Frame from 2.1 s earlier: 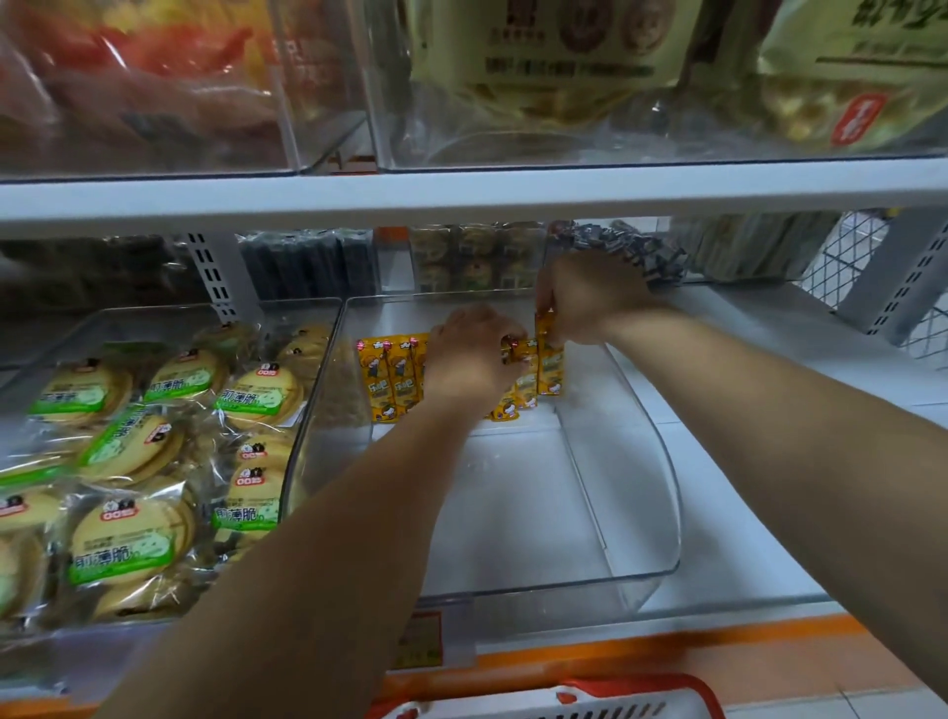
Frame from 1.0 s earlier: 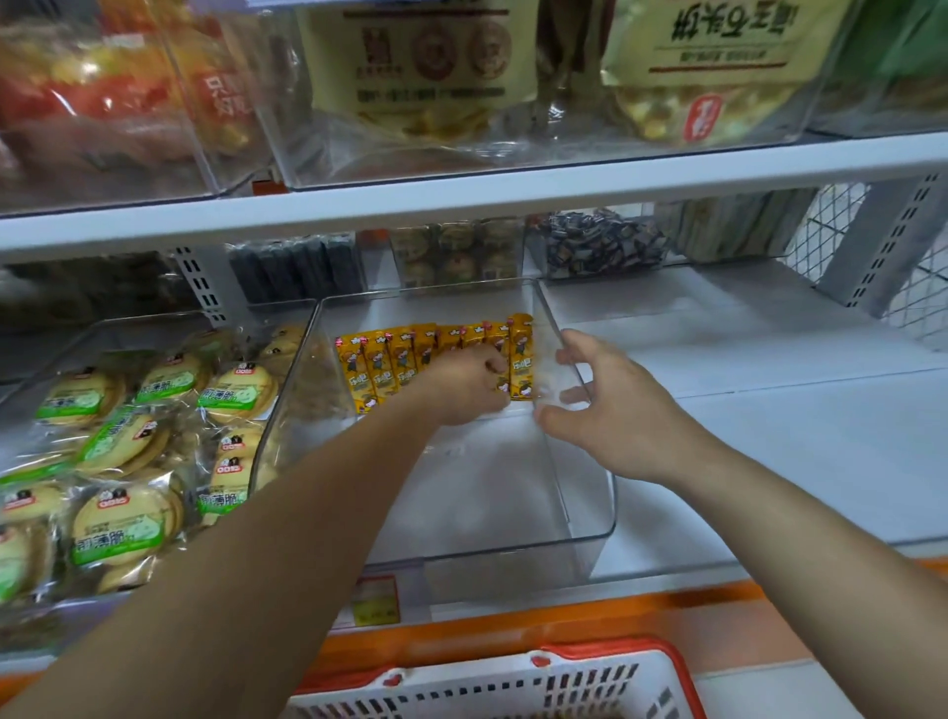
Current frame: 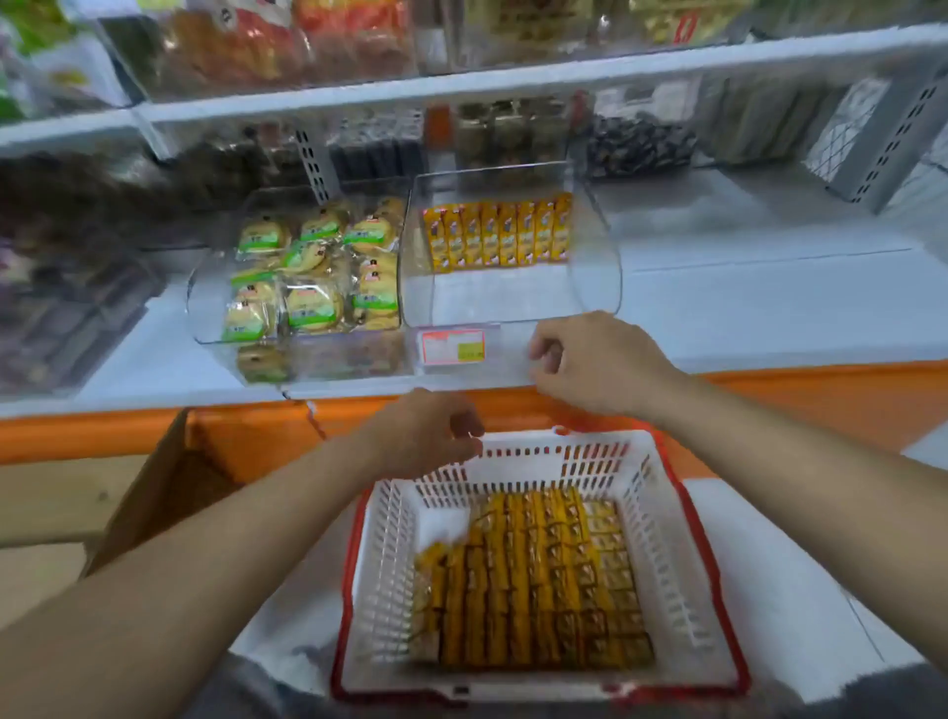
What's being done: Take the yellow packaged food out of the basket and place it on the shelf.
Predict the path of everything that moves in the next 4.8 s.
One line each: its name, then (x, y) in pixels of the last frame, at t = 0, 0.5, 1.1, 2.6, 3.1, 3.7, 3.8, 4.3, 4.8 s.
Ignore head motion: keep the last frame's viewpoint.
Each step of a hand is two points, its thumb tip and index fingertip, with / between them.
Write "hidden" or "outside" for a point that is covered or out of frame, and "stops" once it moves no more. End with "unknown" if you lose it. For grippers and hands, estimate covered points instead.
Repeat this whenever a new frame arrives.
yellow snack packet: hidden hidden hidden (536, 431) (557, 384) (536, 383) (540, 377) (515, 284) (476, 234)
yellow snack packet: hidden hidden hidden (510, 457) (518, 368) (491, 364) (481, 362) (403, 308) (353, 280)
yellow snack packet: hidden hidden (480, 523) (476, 475) (486, 391) (451, 370) (444, 366) (358, 285) (309, 272)
left hand: (476, 443)/(475, 434) (465, 531)/(449, 519) (471, 542)/(474, 527) (497, 419)/(487, 412) (492, 361)/(488, 353) (489, 346)/(475, 349) (478, 342)/(473, 345) (401, 284)/(387, 277) (345, 261)/(329, 253)
right hand: (533, 371)/(534, 361) (492, 537)/(490, 499) (484, 544)/(484, 500) (488, 458)/(482, 427) (515, 349)/(502, 350) (510, 324)/(481, 345) (512, 321)/(479, 340) (492, 237)/(490, 246) (471, 244)/(453, 228)

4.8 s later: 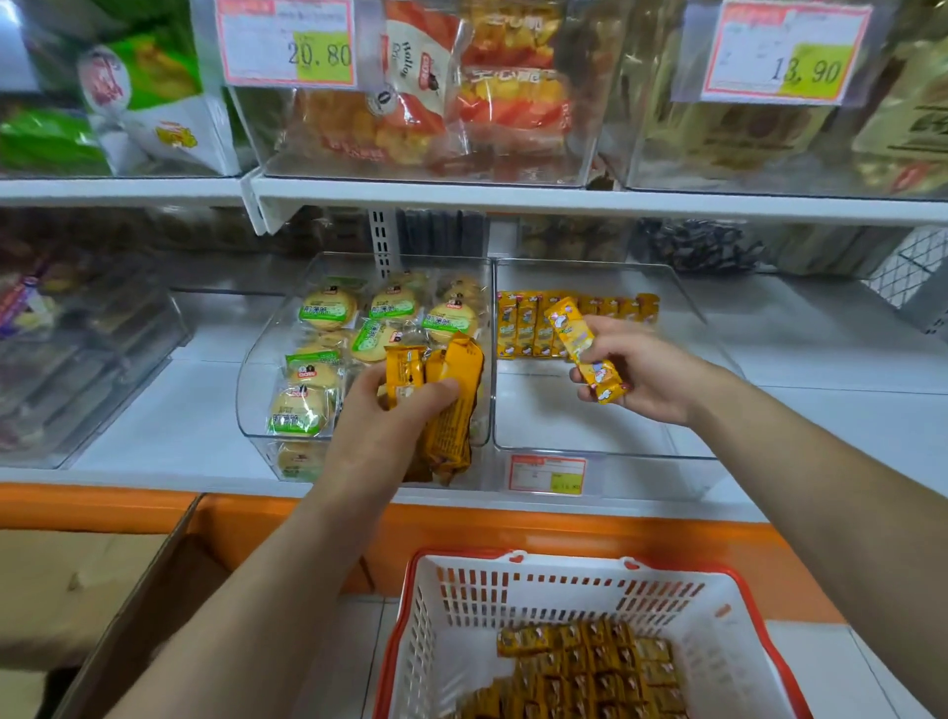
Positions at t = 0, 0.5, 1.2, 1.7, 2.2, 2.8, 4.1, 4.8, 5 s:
yellow snack packet: (584, 350) (520, 328) (512, 336) stops
yellow snack packet: (455, 400) (456, 402) (482, 409) (623, 462) (631, 455) (593, 375) (533, 342) stops
yellow snack packet: hidden hidden hidden (580, 440) (560, 445) (484, 405) (583, 447) (648, 477) (662, 469)
yellow snack packet: (404, 385) (409, 385) (434, 391) (542, 432) (518, 432) (446, 387) (541, 435) (595, 488) (566, 464)
left hand: (452, 379)/(427, 362) (461, 384)/(430, 367) (483, 388)/(453, 374) (614, 451)/(567, 411) (575, 435)/(555, 410) (494, 386)/(464, 360) (582, 452)/(564, 411) (647, 503)/(630, 464) (605, 468)/(593, 449)
right hand: (576, 361)/(553, 336) (515, 335)/(525, 297) (533, 344)/(532, 326) (628, 423)/(608, 414) (633, 441)/(599, 413) (598, 380)/(595, 350) (608, 437)/(606, 403) (670, 457)/(631, 448) (669, 437)/(629, 447)

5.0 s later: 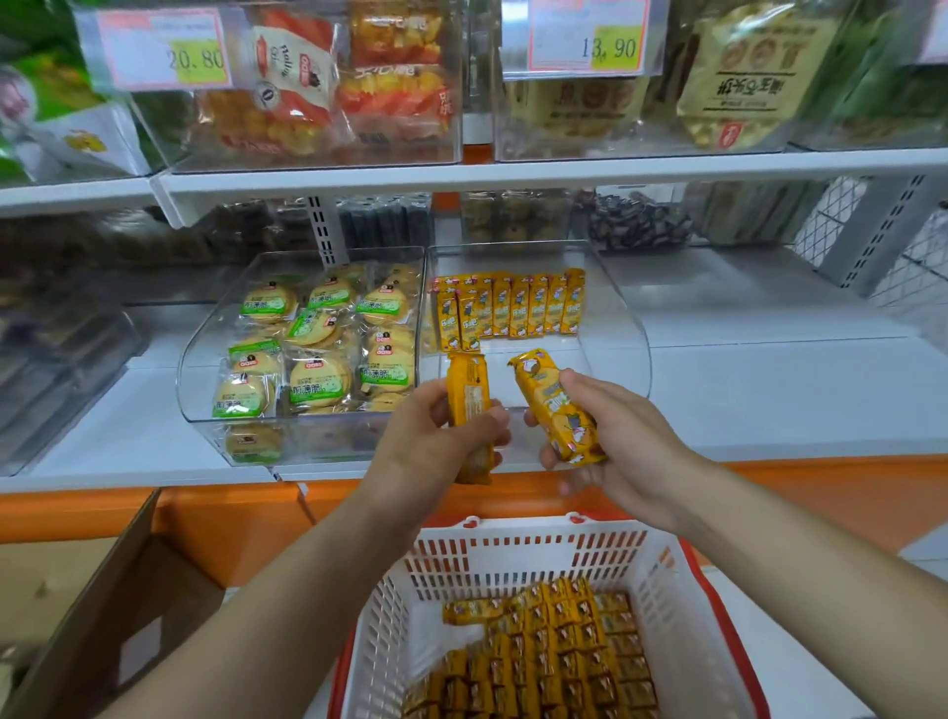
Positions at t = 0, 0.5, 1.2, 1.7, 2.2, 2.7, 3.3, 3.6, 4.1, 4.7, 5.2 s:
yellow snack packet: (555, 408) (523, 368) (491, 319) stops
yellow snack packet: (470, 411) (439, 393) (400, 350) (427, 350) (533, 402) (525, 402) (515, 354) (520, 313) (509, 318) stops
left hand: (502, 409)/(495, 396) (471, 388)/(463, 378) (425, 354)/(406, 336) (448, 360)/(428, 342) (536, 416)/(519, 392) (526, 410)/(513, 380) (452, 354)/(433, 322) (451, 397)/(419, 350) (450, 399)/(417, 351) (480, 550)/(469, 532) (480, 660)/(452, 626)
right hand: (557, 378)/(527, 392) (532, 366)/(538, 349) (497, 310)/(498, 288) (499, 300)/(506, 287) (556, 390)/(545, 352) (562, 395)/(561, 376) (505, 355)/(511, 315) (519, 327)/(527, 289) (512, 322)/(526, 292) (545, 562)/(542, 545) (505, 638)/(498, 609)

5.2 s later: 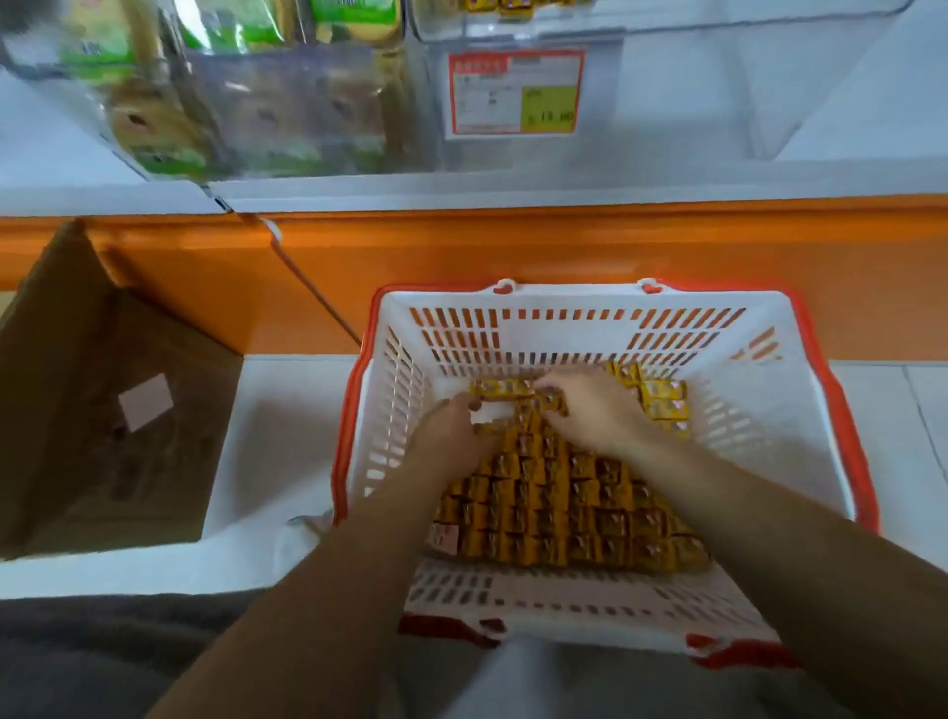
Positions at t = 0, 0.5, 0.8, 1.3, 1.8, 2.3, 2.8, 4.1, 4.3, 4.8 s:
yellow snack packet: hidden hidden hidden hidden (584, 320) (914, 176) (714, 144) outside outside outside
yellow snack packet: hidden hidden hidden hidden hidden hidden (611, 92) outside outside outside
yellow snack packet: hidden (501, 426) (504, 418) (502, 409) (520, 360) (613, 123) outside outside outside outside
left hand: (508, 434)/(477, 400) (511, 434)/(487, 414) (487, 404)/(491, 391) (495, 431)/(487, 410) (544, 370)/(510, 289) (743, 172)/outside outside outside outside outside
right hand: (537, 415)/(531, 387) (514, 455)/(507, 397) (518, 452)/(507, 400) (518, 439)/(507, 384) (561, 314)/(576, 264) outside/(771, 30) outside/(644, 31) (784, 50)/outside outside outside

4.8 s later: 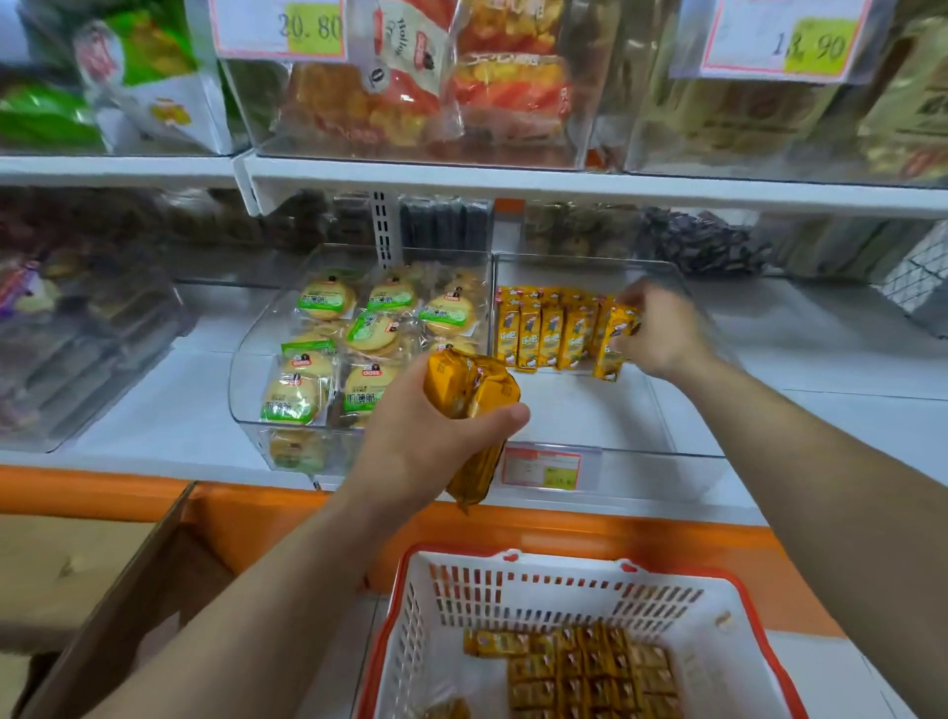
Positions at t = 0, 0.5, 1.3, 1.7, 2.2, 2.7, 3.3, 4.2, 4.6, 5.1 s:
yellow snack packet: (613, 341) (594, 339) stops
yellow snack packet: (484, 433) (489, 425) (595, 470) (642, 457) (658, 428) (642, 333) (615, 338) (623, 339) stops
yellow snack packet: hidden hidden hidden (598, 459) (581, 451) (548, 404) (541, 400) (692, 463) (653, 449) (644, 439)
yellow snack packet: (447, 388) (453, 382) (550, 427) (550, 433) (532, 419) (503, 383) (504, 381) (599, 472) (557, 440) (563, 380)
left hand: (529, 410)/(484, 382) (525, 396)/(483, 370) (635, 428)/(615, 435) (607, 449)/(593, 422) (589, 428)/(573, 405) (553, 386)/(536, 369) (547, 384)/(531, 362) (664, 464)/(639, 429) (615, 427)/(604, 416) (626, 391)/(603, 375)
right hand: (619, 342)/(622, 308) (604, 329)/(606, 300) (584, 505)/(608, 428) (653, 476)/(624, 430) (645, 454)/(635, 387) (655, 324)/(649, 294) (628, 322)/(628, 296) (717, 419)/(698, 385) (682, 469)/(695, 451) (652, 448)/(655, 437)

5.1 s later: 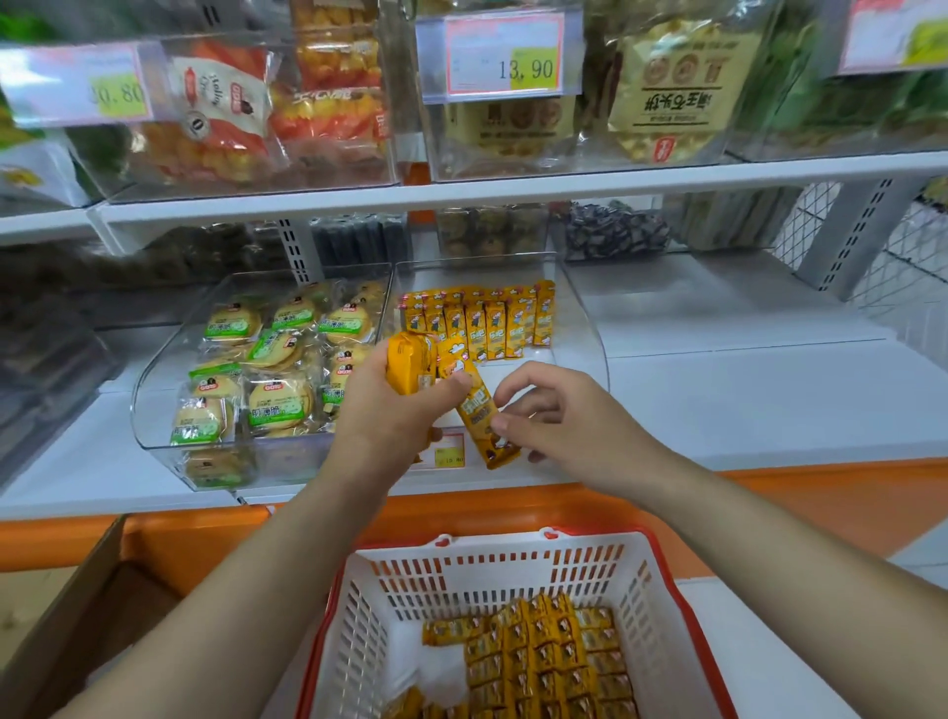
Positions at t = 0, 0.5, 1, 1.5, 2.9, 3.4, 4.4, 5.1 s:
yellow snack packet: (478, 408) (550, 323) (547, 336) hidden (553, 330) (553, 330) (526, 328) hidden
yellow snack packet: (409, 368) (521, 280) (540, 292) (537, 346) (562, 392) (624, 338) (545, 318) (553, 326)
left hand: (465, 370)/(445, 359) (547, 298)/(520, 297) (550, 309)/(536, 279) (572, 341)/(563, 330) (550, 389)/(528, 336) (531, 327)/(523, 305) (526, 320)/(515, 288) (552, 329)/(548, 297)
right hand: (488, 415)/(490, 405) (565, 388)/(593, 314) (560, 397)/(590, 318) (602, 326)/(595, 288) (581, 374)/(583, 384) (619, 340)/(641, 292) (546, 309)/(545, 296) (550, 367)/(576, 292)

